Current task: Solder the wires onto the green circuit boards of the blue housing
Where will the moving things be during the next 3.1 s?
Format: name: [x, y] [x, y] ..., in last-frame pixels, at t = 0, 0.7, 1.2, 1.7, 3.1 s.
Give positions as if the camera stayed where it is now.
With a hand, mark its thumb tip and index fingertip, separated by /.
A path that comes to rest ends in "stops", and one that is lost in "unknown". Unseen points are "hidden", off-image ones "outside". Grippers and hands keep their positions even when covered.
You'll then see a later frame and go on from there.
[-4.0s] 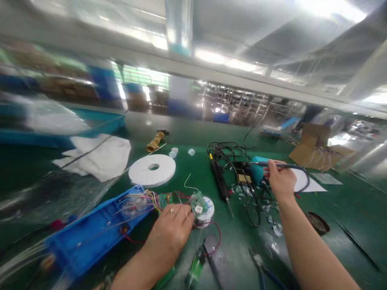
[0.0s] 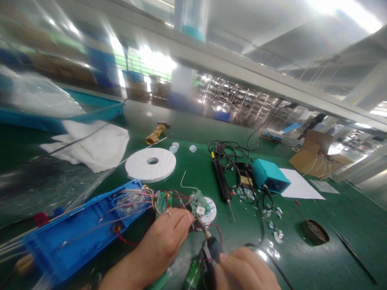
blue-handled soldering iron: hidden hidden hidden [237, 241] [221, 194]
narrow green circuit board: [200, 204] [200, 204] [200, 204] [200, 204] [206, 183]
left hand: [187, 227]/[195, 226] [186, 221]/[190, 223] [185, 223]/[189, 226] [181, 229]/[186, 233] [153, 257]/[161, 255]

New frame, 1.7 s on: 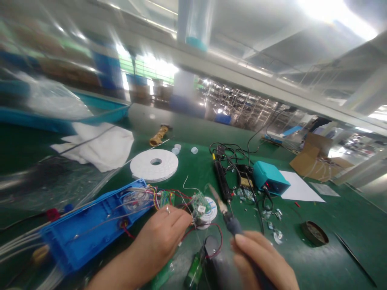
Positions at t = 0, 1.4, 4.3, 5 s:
blue-handled soldering iron: [236, 230] [221, 189] [260, 172] [260, 172]
blue-handled cutting pliers: hidden hidden [269, 289] [263, 278]
narrow green circuit board: [200, 205] [207, 184] [198, 233] [198, 225]
left hand: [184, 225]/[189, 229] [158, 249]/[166, 248] unknown
right hand: [238, 249]/[232, 238] [218, 197]/[212, 188] [261, 187]/[258, 178] outside/[265, 272]

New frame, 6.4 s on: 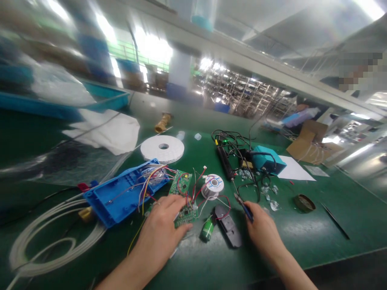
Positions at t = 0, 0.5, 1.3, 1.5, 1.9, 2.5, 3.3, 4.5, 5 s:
blue-handled cutting pliers: [245, 208] [216, 214] [208, 215] [209, 216] [215, 222] [211, 213] [217, 225] [266, 216] [267, 219]
narrow green circuit board: [186, 213] [185, 220] [182, 223] [183, 224] [187, 222] [185, 220] [191, 220] [195, 212] [213, 190]
left hand: [188, 221]/[189, 203] [185, 228]/[189, 210] [181, 234]/[187, 214] [184, 235]/[188, 217] [182, 228]/[189, 215] [182, 230]/[190, 212] [186, 224]/[192, 210] [200, 219]/[207, 202] [219, 196]/[227, 181]
right hand: [248, 212]/[243, 201] [228, 222]/[211, 209] [216, 219]/[202, 207] [217, 220]/[202, 207] [228, 230]/[203, 220] [224, 218]/[207, 206] [227, 233]/[206, 214] [271, 220]/[275, 208] [230, 190]/[225, 193]

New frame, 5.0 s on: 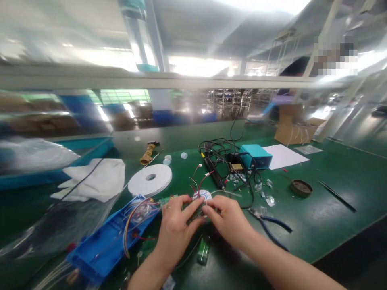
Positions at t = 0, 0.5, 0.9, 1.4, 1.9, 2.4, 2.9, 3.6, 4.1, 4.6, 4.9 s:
blue-handled soldering iron: [241, 154] [241, 154] [241, 154] [250, 164] [264, 179] [243, 198] [243, 198] [240, 196] stops
narrow green circuit board: [198, 209] [201, 197] [204, 197] [200, 199] [200, 195] [200, 195] [200, 194] [198, 198] stops
left hand: [200, 216]/[202, 199] [203, 204]/[199, 194] [204, 204]/[202, 195] [195, 198]/[198, 196] [197, 198]/[200, 198] [198, 199]/[201, 195] [197, 198]/[201, 195] [194, 193]/[195, 193] [193, 194]/[194, 197] stops
right hand: [205, 208]/[202, 212] [207, 193]/[206, 202] [217, 183]/[219, 191] unknown

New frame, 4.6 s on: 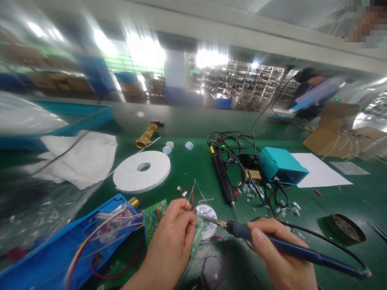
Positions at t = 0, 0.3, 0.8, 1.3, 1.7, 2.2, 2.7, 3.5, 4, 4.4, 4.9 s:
blue-handled soldering iron: [265, 238] [266, 238] [264, 236] [261, 236] [262, 236] [260, 235] [277, 233] [203, 250] [229, 268] [229, 221] outside
narrow green circuit board: [199, 232] [199, 230] [199, 232] [198, 232] [199, 232] [199, 232] [198, 232] [192, 252] [199, 254] [206, 231] [215, 228]
wide green circuit board with colored wires: [154, 217] [154, 217] [154, 217] [154, 217] [154, 217] [154, 217] [154, 217] [149, 260] [140, 272] hidden hidden
left hand: [192, 221]/[196, 225] [190, 224]/[195, 228] [190, 224]/[194, 226] [191, 223]/[194, 230] [188, 225]/[195, 229] [185, 230]/[194, 231] [184, 230]/[194, 231] [141, 260]/[142, 270] [126, 270]/[131, 277] [185, 252]/[183, 232] [195, 225]/[193, 231]
right hand: [254, 230]/[249, 233] [256, 230]/[251, 232] [254, 227]/[249, 231] [251, 228]/[246, 232] [252, 228]/[248, 232] [251, 228]/[247, 231] [272, 234]/[269, 225] [194, 271]/[193, 234] [214, 237]/[214, 240] [209, 212]/[211, 205] [259, 284]/[248, 267]

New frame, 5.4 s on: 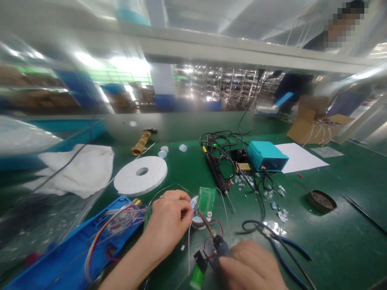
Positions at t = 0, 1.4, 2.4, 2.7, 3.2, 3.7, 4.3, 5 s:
blue-handled soldering iron: [223, 250] [219, 251] [218, 211] [225, 191] [215, 192] [232, 206] [225, 197] [258, 253]
narrow green circuit board: [206, 203] [206, 203] [202, 211] [207, 212] [203, 212] [204, 218] [209, 210] [204, 206]
left hand: [192, 209]/[193, 217] [187, 210]/[190, 212] [110, 249]/[109, 244] [140, 270]/[133, 250] [191, 216]/[192, 214] [192, 211]/[188, 219] [199, 219]/[205, 224] [196, 213]/[199, 219]
right hand: [235, 276]/[223, 264] [227, 279]/[220, 269] [213, 214]/[210, 218] [213, 198]/[210, 189] [207, 201]/[205, 193] [220, 216]/[219, 207] [218, 205]/[216, 198] [254, 265]/[244, 247]

